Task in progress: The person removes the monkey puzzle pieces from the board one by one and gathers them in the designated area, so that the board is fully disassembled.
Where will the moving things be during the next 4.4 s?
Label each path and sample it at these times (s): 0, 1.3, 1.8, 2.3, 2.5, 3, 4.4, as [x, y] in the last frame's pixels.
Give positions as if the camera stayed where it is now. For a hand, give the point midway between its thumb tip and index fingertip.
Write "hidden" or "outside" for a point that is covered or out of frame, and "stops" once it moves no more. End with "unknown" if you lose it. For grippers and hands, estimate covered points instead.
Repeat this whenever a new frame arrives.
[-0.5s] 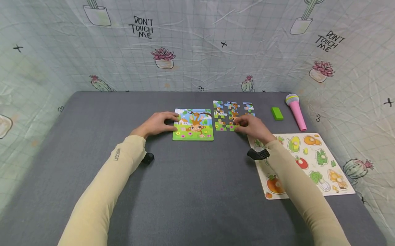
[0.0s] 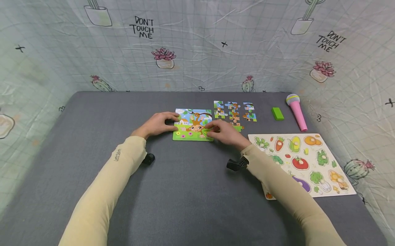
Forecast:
right hand: [206, 131] [199, 134] [198, 133] [198, 133] [198, 133] [198, 134] [206, 129]

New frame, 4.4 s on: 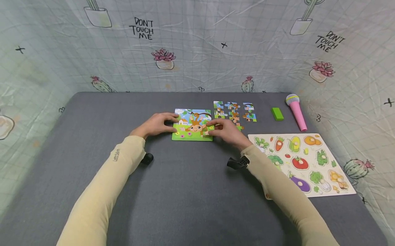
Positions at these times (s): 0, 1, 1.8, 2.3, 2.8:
green corner piece of the monkey jigsaw: [209, 129] [254, 126] [251, 127] stops
right hand: [206, 129] [252, 126] stops

